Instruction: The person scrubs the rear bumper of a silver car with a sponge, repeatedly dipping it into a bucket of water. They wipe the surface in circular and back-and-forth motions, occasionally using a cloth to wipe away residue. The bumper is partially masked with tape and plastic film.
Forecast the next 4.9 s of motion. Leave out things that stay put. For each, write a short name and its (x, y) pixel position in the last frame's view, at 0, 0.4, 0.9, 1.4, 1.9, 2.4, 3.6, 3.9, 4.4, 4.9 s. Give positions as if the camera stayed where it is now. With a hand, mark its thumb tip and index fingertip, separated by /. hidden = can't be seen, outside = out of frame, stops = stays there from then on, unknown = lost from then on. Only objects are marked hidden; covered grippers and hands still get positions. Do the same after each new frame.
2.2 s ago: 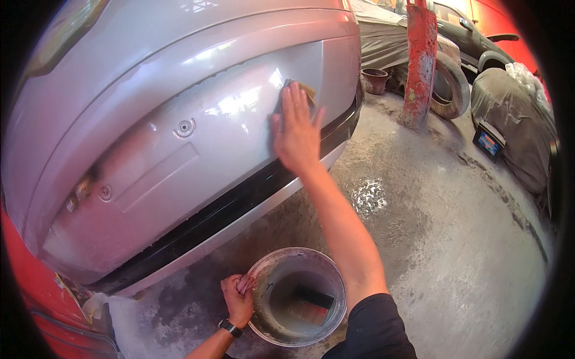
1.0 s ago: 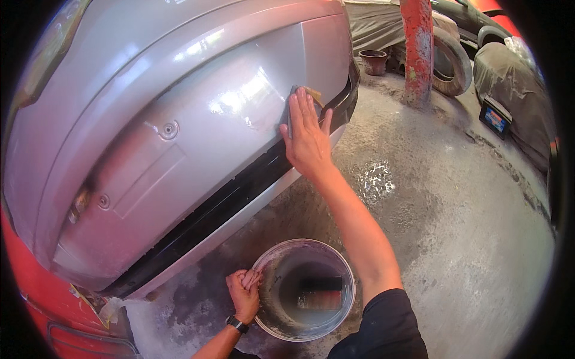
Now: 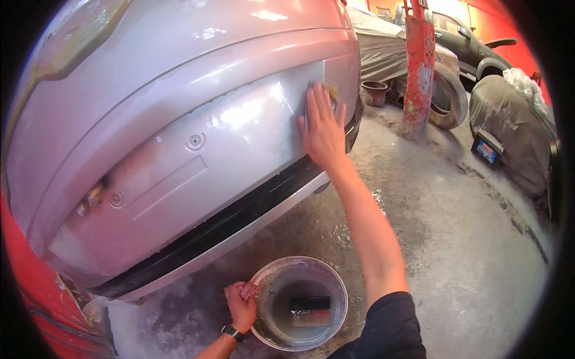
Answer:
yellow sponge with gray sandpaper: (323, 99) (323, 99) (320, 144) (298, 105) (298, 134) (312, 138) (256, 184) (311, 149) (328, 89) (351, 190)
left hand: (250, 295)/(243, 286) (252, 294)/(246, 285) (257, 295)/(249, 284) (253, 294)/(247, 285) (257, 292)/(249, 284) (258, 291)/(251, 284) (253, 292)/(246, 282) (253, 293)/(246, 282) (255, 293)/(246, 284) (260, 287)/(252, 280)
right hand: (301, 128)/(310, 99) (304, 115)/(316, 88) (305, 159)/(312, 132) (279, 135)/(288, 106) (282, 150)/(287, 121) (286, 155)/(297, 127) (254, 201)/(253, 173) (299, 160)/(307, 136) (307, 113)/(315, 87) (359, 192)/(356, 178)

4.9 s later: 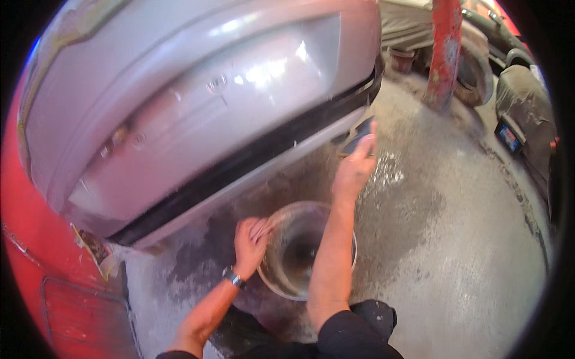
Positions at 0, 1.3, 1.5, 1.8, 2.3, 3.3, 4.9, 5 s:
yellow sponge with gray sandpaper: (358, 136) (354, 196) (350, 195) (349, 196) (345, 198) (297, 143) (262, 101) (266, 94)
pink cloth: (261, 230) (228, 94) (242, 74) (302, 38) (305, 94) (165, 186) (259, 242) (259, 242)
plastic water bucket: (304, 251) (304, 252) (304, 252) (304, 252) (304, 252) (304, 252) (293, 257) (295, 256)
left hand: (268, 234)/(260, 226) (235, 116)/(229, 97) (249, 98)/(260, 71) (301, 66)/(317, 41) (300, 117)/(320, 108) (162, 204)/(176, 195) (263, 246)/(260, 239) (265, 244)/(263, 238)
right hand: (366, 137)/(365, 126) (378, 204)/(367, 187) (375, 200)/(364, 185) (373, 201)/(361, 186) (369, 203)/(358, 186) (283, 147)/(308, 126) (243, 130)/(246, 101) (251, 115)/(259, 86)

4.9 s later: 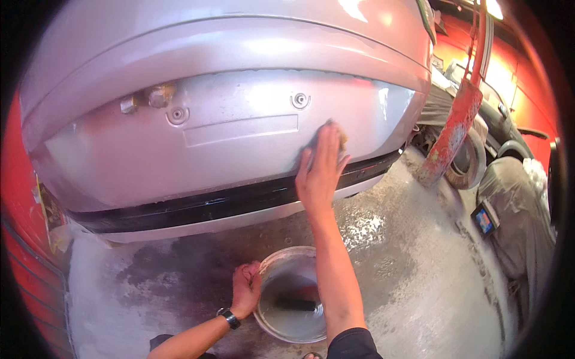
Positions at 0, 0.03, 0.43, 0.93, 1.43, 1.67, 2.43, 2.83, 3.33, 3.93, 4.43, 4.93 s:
yellow sponge with gray sandpaper: (331, 137) (337, 132) (327, 133) (344, 132) (365, 98) (383, 97) (394, 132) (294, 173) (246, 199) (262, 286) (248, 285) (241, 306)
pink cloth: (252, 269) (253, 269) (256, 268) (256, 268) (254, 268) (254, 267) (256, 267) (254, 267) (248, 273) (215, 318) (216, 256) (234, 252)
plastic water bucket: (296, 294) (298, 294) (299, 292) (303, 292) (303, 292) (304, 292) (303, 292) (300, 292) (303, 293) (277, 305) (253, 299) (235, 307)
left hand: (256, 274)/(254, 266) (259, 273)/(256, 266) (265, 274)/(257, 264) (263, 273)/(255, 263) (261, 274)/(254, 265) (262, 274)/(253, 263) (263, 273)/(260, 261) (261, 271)/(255, 261) (255, 273)/(249, 263) (223, 317)/(212, 311) (223, 261)/(219, 252) (236, 261)/(240, 254)
right hand: (297, 155)/(316, 129) (312, 144)/(334, 122) (300, 155)/(320, 125) (320, 155)/(336, 125) (342, 109)/(363, 88) (362, 109)/(378, 88) (374, 137)/(391, 121) (281, 205)/(279, 171) (227, 234)/(228, 198) (257, 290)/(252, 283) (246, 302)/(246, 294) (250, 316)/(251, 305)

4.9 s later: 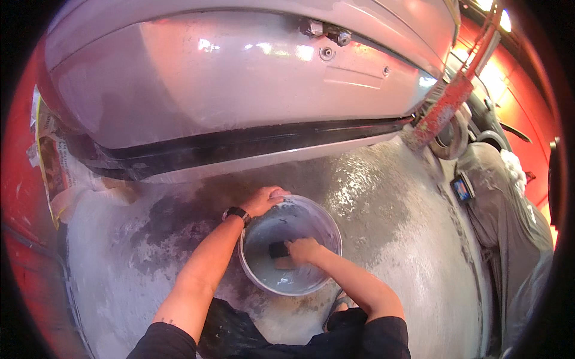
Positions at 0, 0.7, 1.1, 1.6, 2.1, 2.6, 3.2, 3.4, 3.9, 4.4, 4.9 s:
yellow sponge with gray sandpaper: (280, 249) hidden hidden hidden (287, 219) (285, 103) (304, 103) (260, 106) (295, 89) (340, 70) (391, 54)
pink cloth: (279, 193) (212, 233) (210, 231) (229, 212) (231, 216) stops
plastic water bucket: (290, 245) (264, 261) (254, 264) (251, 245) (259, 249) (264, 248) (270, 247) (268, 242) (269, 242) (268, 244) (259, 251)
left hand: (283, 200)/(284, 194) (221, 238)/(212, 231) (219, 229)/(207, 225) (238, 212)/(234, 207) (239, 219)/(233, 211) (234, 219)/(228, 212) (241, 218)/(234, 213) (237, 216)/(231, 212) (241, 216)/(235, 208) (238, 219)/(232, 210) (237, 214)/(230, 208)
right hand: (292, 256)/(289, 246) (236, 270)/(232, 258) (215, 270)/(217, 261) (221, 251)/(223, 248) (292, 213)/(288, 213) (252, 114)/(279, 90) (273, 106)/(304, 89) (228, 125)/(252, 94) (266, 231)/(260, 231) (247, 226)/(244, 229) (371, 66)/(389, 37)

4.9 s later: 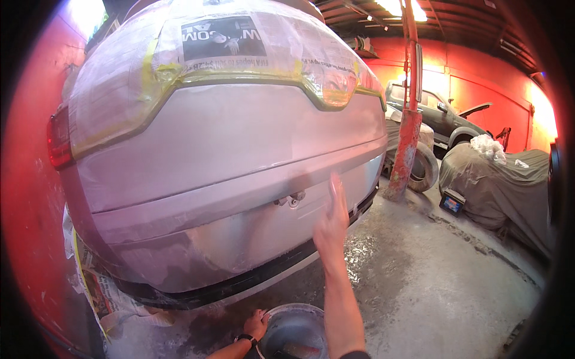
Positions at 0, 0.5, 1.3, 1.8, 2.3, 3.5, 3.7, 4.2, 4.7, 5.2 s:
yellow sponge with gray sandpaper: (335, 188) (301, 101) (302, 102) (310, 107) (310, 114) (309, 109) (307, 105) (297, 98) (271, 103) (208, 99)
plastic water bucket: (295, 336) (300, 333) (302, 332) (300, 332) (300, 332) (298, 332) (300, 330) (302, 329) stops
right hand: (325, 203)/(331, 177) (282, 115)/(294, 93) (286, 115)/(296, 91) (291, 120)/(301, 96) (294, 124)/(303, 102) (294, 122)/(303, 100) (296, 120)/(301, 96) (284, 117)/(281, 92) (261, 122)/(255, 94) (207, 133)/(189, 101)

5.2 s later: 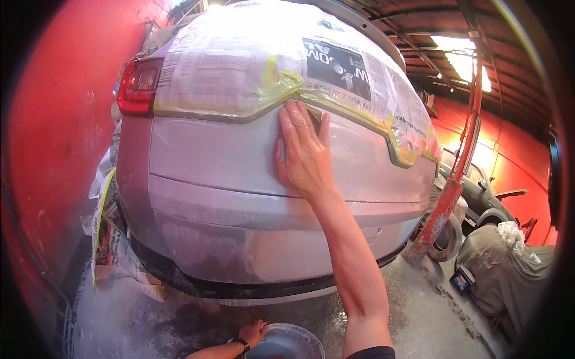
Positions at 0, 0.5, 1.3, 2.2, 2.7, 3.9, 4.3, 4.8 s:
yellow sponge with gray sandpaper: (304, 118) (314, 120) (380, 152) (343, 140) (317, 120) (368, 150) (359, 139) (320, 125)
right hand: (291, 147)/(287, 112) (298, 143)/(298, 113) (367, 153)/(381, 139) (318, 143)/(333, 124) (299, 141)/(304, 112) (355, 156)/(362, 139) (340, 151)/(343, 129) (303, 139)/(304, 117)

